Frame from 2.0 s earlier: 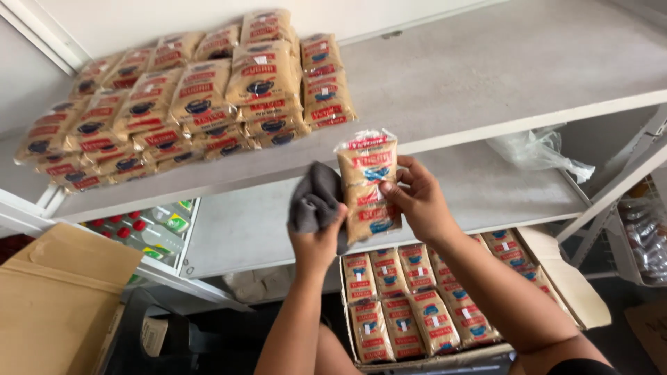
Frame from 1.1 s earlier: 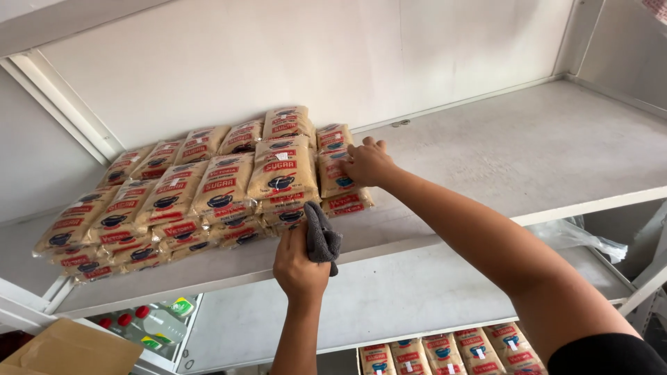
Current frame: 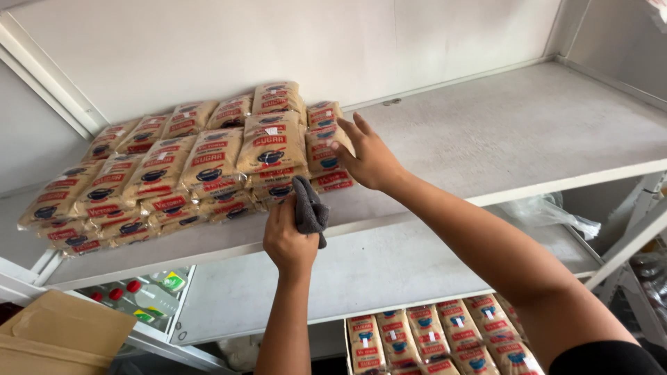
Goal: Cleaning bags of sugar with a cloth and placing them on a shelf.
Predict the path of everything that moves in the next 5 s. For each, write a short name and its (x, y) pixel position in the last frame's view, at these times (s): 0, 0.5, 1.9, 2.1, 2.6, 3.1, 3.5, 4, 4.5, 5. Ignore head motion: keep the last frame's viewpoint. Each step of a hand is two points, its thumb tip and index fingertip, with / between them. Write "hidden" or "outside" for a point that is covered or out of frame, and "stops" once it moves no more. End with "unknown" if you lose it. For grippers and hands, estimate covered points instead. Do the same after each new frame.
dark gray cloth: (310, 208) (363, 309) (362, 364) (367, 355) (384, 326) outside (351, 331) (350, 345) (371, 321) (425, 359)
bag of brown sugar: (442, 369) (442, 369) (408, 346) (402, 337) (402, 341) (403, 317) (380, 314) (389, 336) (400, 349) (405, 319)
left hand: (319, 208)/(297, 196) (368, 300)/(359, 285) (368, 370)/(359, 354) (374, 359)/(358, 338) (397, 337)/(383, 304) outside (364, 339)/(359, 326) (376, 346)/(371, 328) (383, 327)/(363, 298) outside/(430, 338)
right hand: (334, 151)/(342, 121) (403, 290)/(399, 290) (415, 359)/(417, 341) (415, 341)/(406, 333) (432, 325)/(382, 328) (452, 317)/(397, 314) (439, 346)/(391, 306) (426, 311)/(393, 313) (424, 320)/(388, 322) (459, 308)/(402, 305)

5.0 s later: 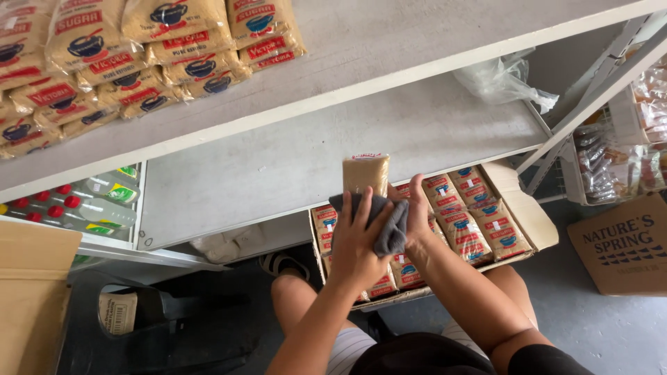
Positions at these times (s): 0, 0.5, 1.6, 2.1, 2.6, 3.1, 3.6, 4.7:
dark gray cloth: (386, 222) (345, 207) (261, 46) (279, 58) (282, 49) (283, 50) (273, 61) (372, 230)
bag of brown sugar: (366, 187) (358, 172) outside outside outside outside outside hidden
left hand: (397, 240)/(391, 202) (370, 219)/(344, 190) (263, 39)/(237, 3) (279, 60)/(249, 32) (285, 47)/(251, 21) (285, 50)/(253, 25) (270, 47)/(252, 22) (376, 229)/(371, 213)
right hand: (422, 172)/(365, 176) (432, 183)/(362, 148) outside outside outside outside (328, 23)/outside (411, 225)/(410, 213)

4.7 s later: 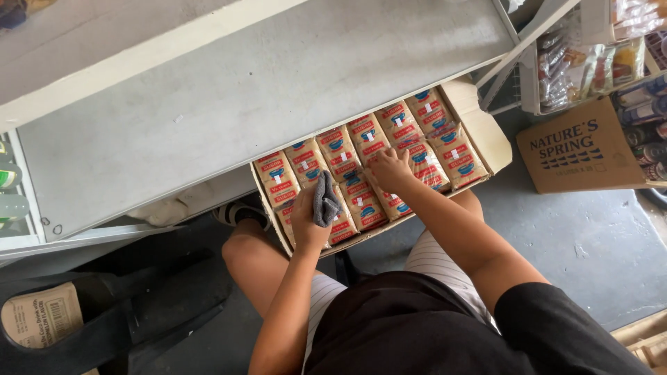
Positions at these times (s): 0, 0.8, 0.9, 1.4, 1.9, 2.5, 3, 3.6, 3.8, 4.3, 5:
dark gray cloth: (325, 200) (294, 200) (285, 201) (290, 184) (354, 199) (288, 211) (367, 248) (359, 180) (377, 217) (267, 187) outside
bag of brown sugar: (393, 196) (330, 190) (326, 189) (326, 192) (329, 159) (337, 161) (342, 168) (357, 173) (352, 152) (311, 93) outside
left hand: (331, 197)/(323, 181) (331, 202)/(309, 189) (327, 200)/(303, 187) (299, 176)/(264, 156) (366, 216)/(361, 180) (304, 211)/(290, 193) (355, 231)/(355, 211) (376, 201)/(363, 156) (386, 233)/(379, 192) (282, 173)/(251, 135) outside
right hand: (371, 176)/(369, 163) (353, 161)/(329, 151) (365, 153)/(322, 164) (353, 159)/(313, 167) (409, 133)/(324, 141) (397, 131)/(322, 122) (362, 124)/(306, 131) (363, 131)/(306, 129) (383, 112)/(325, 112) (363, 96)/(377, 12) outside

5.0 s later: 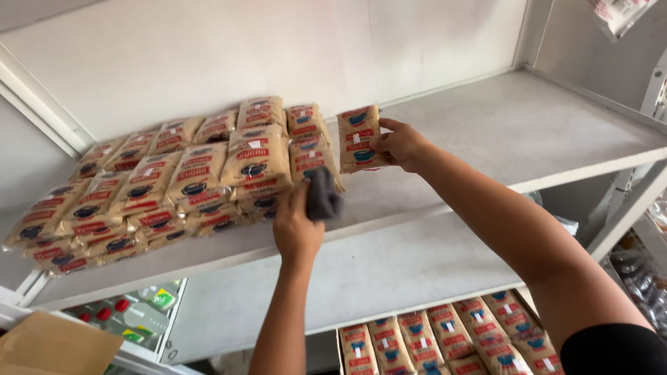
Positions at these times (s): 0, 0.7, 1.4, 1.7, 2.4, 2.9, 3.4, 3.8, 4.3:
dark gray cloth: (323, 196) (324, 203) (320, 198) (319, 194) (439, 367) outside outside (398, 374) (373, 369)
bag of brown sugar: (360, 139) (354, 137) (342, 127) (355, 167) stops
bag of brown sugar: (504, 357) (504, 357) (504, 357) (504, 357) (504, 357) (504, 357) (500, 358) (423, 351) (406, 347)
left hand: (313, 205)/(305, 180) (321, 208)/(305, 186) (319, 205)/(304, 183) (317, 201)/(306, 183) (435, 366)/(428, 341) outside/(439, 358) outside/(420, 364) outside/(396, 365) outside/(371, 351)
right hand: (371, 142)/(374, 120) (358, 156)/(355, 144) (346, 142)/(337, 125) (349, 160)/(343, 140) (471, 358)/(467, 342) (470, 366)/(481, 347) (455, 374)/(458, 339) (413, 352)/(423, 328) (430, 338)/(395, 346)

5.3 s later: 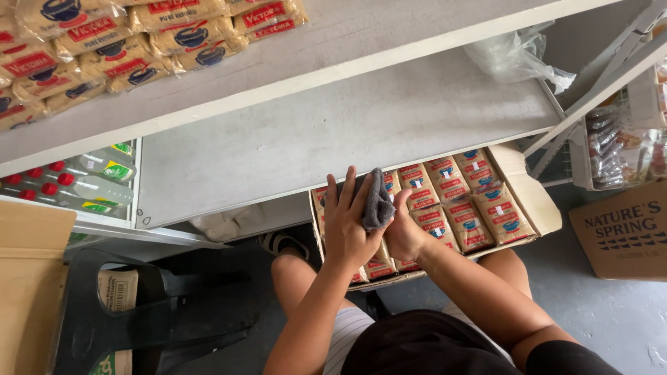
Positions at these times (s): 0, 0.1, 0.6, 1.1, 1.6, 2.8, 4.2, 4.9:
dark gray cloth: (373, 200) (375, 202) (382, 237) (338, 225) (400, 249) (405, 225) (303, 113) (318, 16)
bag of brown sugar: (377, 224) (378, 225) (382, 188) (390, 193) (394, 197) (392, 188) (392, 34) outside
left hand: (394, 217)/(369, 177) (390, 216)/(370, 179) (393, 243)/(376, 209) (366, 224)/(346, 203) (393, 234)/(385, 221) (415, 239)/(406, 200) (334, 113)/(304, 88) (300, 47)/outside
right hand: (410, 190)/(353, 197) (413, 187)/(353, 193) (450, 166)/(373, 161) (398, 187)/(367, 175) (403, 175)/(374, 186) (399, 163)/(363, 161) (372, 103)/(391, 25) outside

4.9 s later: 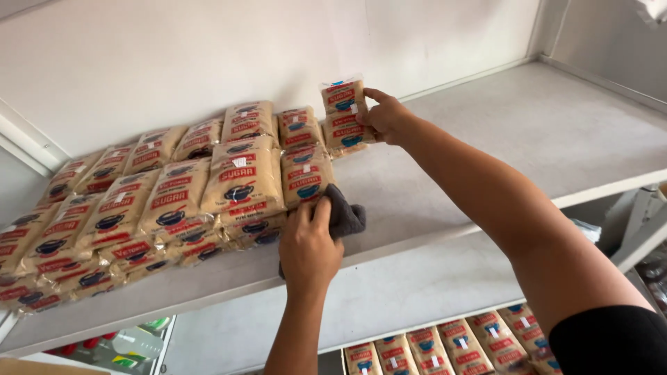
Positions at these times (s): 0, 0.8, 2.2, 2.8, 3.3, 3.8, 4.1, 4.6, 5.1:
dark gray cloth: (344, 214) (347, 211) (416, 359) outside (401, 374) (399, 348) outside outside outside
bag of brown sugar: (345, 103) (334, 121) hidden hidden hidden hidden hidden hidden hidden
bag of brown sugar: outside outside outside outside (452, 371) outside (408, 358) (413, 353) (424, 361)
left hand: (331, 233)/(325, 198) (333, 232)/(327, 195) (427, 365)/(413, 341) outside/(441, 358) outside/(400, 358) (412, 364)/(395, 327) outside/(430, 356) outside outside/(377, 368)
right hand: (355, 115)/(361, 89) (331, 142)/(334, 110) (490, 351)/(487, 330) (533, 369)/(548, 359) (457, 355)/(448, 357) (437, 342)/(383, 355) (471, 332)/(396, 343) (488, 327)/(405, 324) (464, 323)/(406, 317)

